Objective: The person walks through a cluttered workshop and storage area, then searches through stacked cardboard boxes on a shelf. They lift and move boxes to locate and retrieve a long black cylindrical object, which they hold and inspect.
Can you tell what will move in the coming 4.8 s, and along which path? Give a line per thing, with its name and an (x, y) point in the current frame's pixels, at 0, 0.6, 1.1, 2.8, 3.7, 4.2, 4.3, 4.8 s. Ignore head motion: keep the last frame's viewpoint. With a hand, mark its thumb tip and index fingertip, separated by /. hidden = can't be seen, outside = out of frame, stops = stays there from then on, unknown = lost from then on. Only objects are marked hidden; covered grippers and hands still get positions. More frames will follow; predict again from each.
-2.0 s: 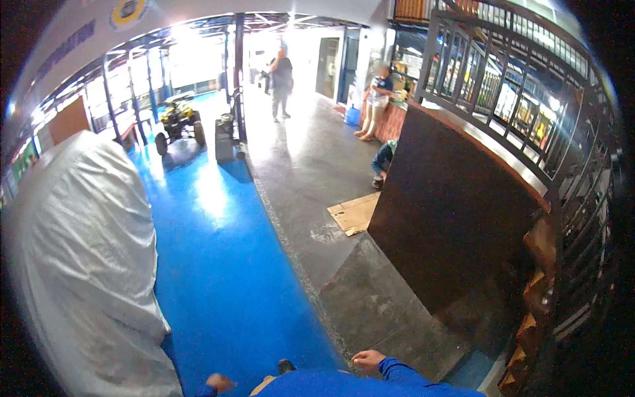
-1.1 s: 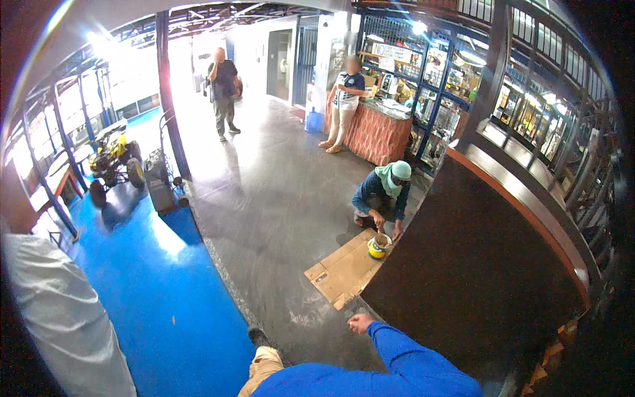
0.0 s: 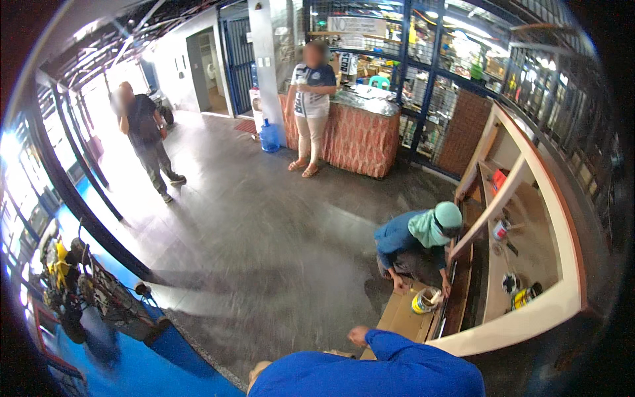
left hand: (258, 383)/(256, 387) (211, 286)/(208, 288) (236, 226)/(231, 227) (202, 151)/(200, 154) (218, 110)/(220, 113) (225, 112)/(224, 114) (228, 111)/(226, 113) (256, 92)/(255, 93)
right hand: (350, 341)/(353, 343) (300, 265)/(303, 267) (301, 241)/(304, 245) (245, 117)/(246, 119) (254, 133)/(256, 134) (265, 100)/(265, 102) (266, 104)/(266, 107) (270, 94)/(270, 96)

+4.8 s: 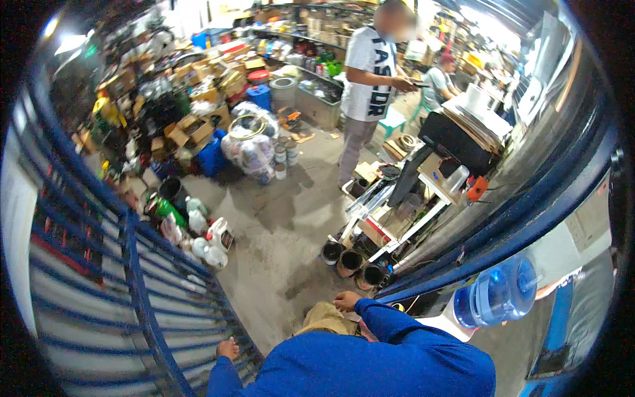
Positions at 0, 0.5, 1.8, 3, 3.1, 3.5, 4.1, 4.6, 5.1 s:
teal plastic chair: (391, 121) (391, 121) (391, 121) (391, 121) (391, 121) (383, 102) (408, 121) (411, 128) (418, 125)
left hand: (230, 335)/(234, 342) (221, 269)/(223, 277) (273, 142)/(268, 147) (353, 83)/(351, 89) (361, 83)/(358, 90) (371, 91)/(371, 94) (395, 110)/(395, 112) (399, 113)/(394, 120) (398, 95)/(392, 97)
right hand: (332, 304)/(333, 305) (305, 238)/(308, 237) (333, 196)/(335, 201) (351, 131)/(350, 134) (354, 132)/(351, 135) (370, 135)/(367, 140) (374, 128)/(371, 132) (371, 130)/(369, 131) (411, 122)/(412, 124)

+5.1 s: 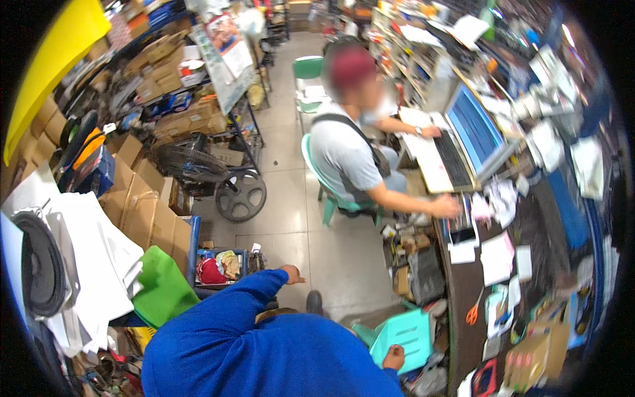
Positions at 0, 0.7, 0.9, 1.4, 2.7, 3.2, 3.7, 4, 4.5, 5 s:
left hand: (307, 281)/(295, 279) (284, 198)/(277, 206) (276, 178)/(272, 191) (270, 121)/(269, 129) (301, 82)/(300, 83) (299, 79)/(299, 83) (291, 71)/(287, 73) (291, 61)/(294, 63) (287, 48)/(286, 52) (280, 44)/(282, 45)
right hand: (391, 347)/(393, 346) (311, 185)/(306, 185) (290, 155)/(285, 157) (276, 103)/(275, 106) (330, 78)/(345, 77) (330, 85)/(346, 83) (325, 93)/(340, 93) (316, 62)/(320, 67) (333, 62)/(334, 65) outside

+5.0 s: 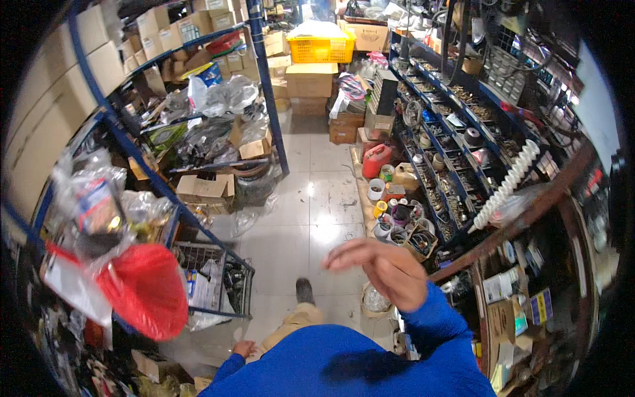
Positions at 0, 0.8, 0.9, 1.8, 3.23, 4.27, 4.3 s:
left hand: (249, 338)/(255, 343) (291, 176)/(290, 181) (294, 176)/(293, 182) (303, 85)/(299, 87) (284, 86)/(282, 93) (256, 26)/(259, 29) (256, 26)/(257, 28)
right hand: (384, 260)/(335, 268) (372, 106)/(369, 107) (371, 104)/(368, 106) (324, 69)/(325, 70) (311, 80)/(314, 82) (257, 38)/(259, 36) (257, 38)/(258, 36)

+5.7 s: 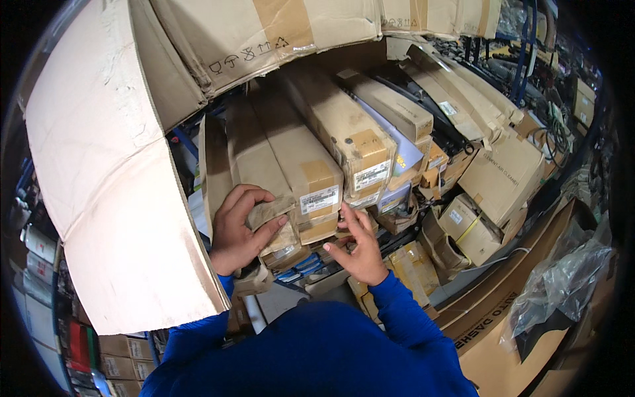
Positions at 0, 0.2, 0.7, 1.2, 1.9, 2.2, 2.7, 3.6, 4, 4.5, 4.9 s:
left hand: (277, 220)/(268, 201) (278, 220)/(268, 203) (275, 221)/(263, 202) (252, 214)/(248, 205) (210, 259)/(194, 245) (244, 275)/(227, 253) (220, 277)/(210, 257) (210, 267)/(202, 253) (200, 258)/(199, 250) (207, 255)/(198, 246) (209, 253)/(195, 244)
right hand: (329, 246)/(345, 202) (328, 249)/(345, 202) (324, 245)/(343, 210) (290, 247)/(297, 214) (295, 233)/(302, 210) (296, 241)/(304, 215) (298, 249)/(304, 219) (310, 253)/(317, 226) (313, 271)/(318, 244) (292, 284)/(303, 242) (290, 287)/(299, 243)

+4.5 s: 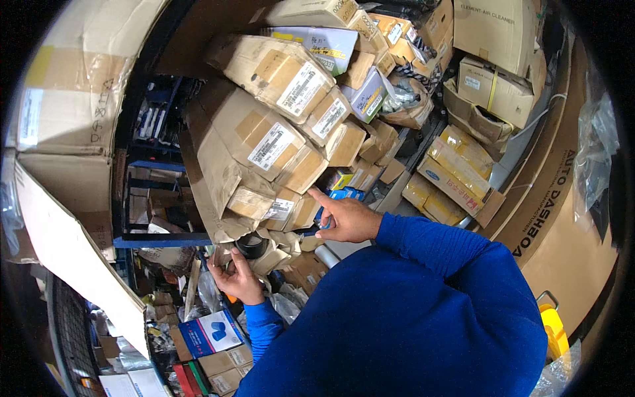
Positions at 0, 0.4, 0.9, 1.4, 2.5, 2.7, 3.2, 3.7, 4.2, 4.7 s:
long narrow cardboard box with taped end: (248, 202) (248, 202) (248, 202) (248, 202) (248, 202) (248, 202) (259, 216) (247, 206) (272, 217) (295, 226)
left hand: (232, 250)/(222, 247) (235, 248)/(219, 247) (235, 246)/(221, 249) (236, 245)/(225, 245) (239, 216)/(226, 207) (224, 216)/(225, 209) (231, 206)/(219, 191) (226, 202)/(222, 185) (224, 203)/(216, 182) (228, 212)/(219, 184)
right hand: (320, 237)/(313, 190) (320, 240)/(310, 194) (321, 241)/(311, 194) (323, 240)/(313, 192) (301, 209)/(296, 201) (277, 224)/(255, 205) (290, 228)/(277, 217) (274, 231)/(264, 210) (284, 211)/(251, 189) (300, 205)/(287, 184)

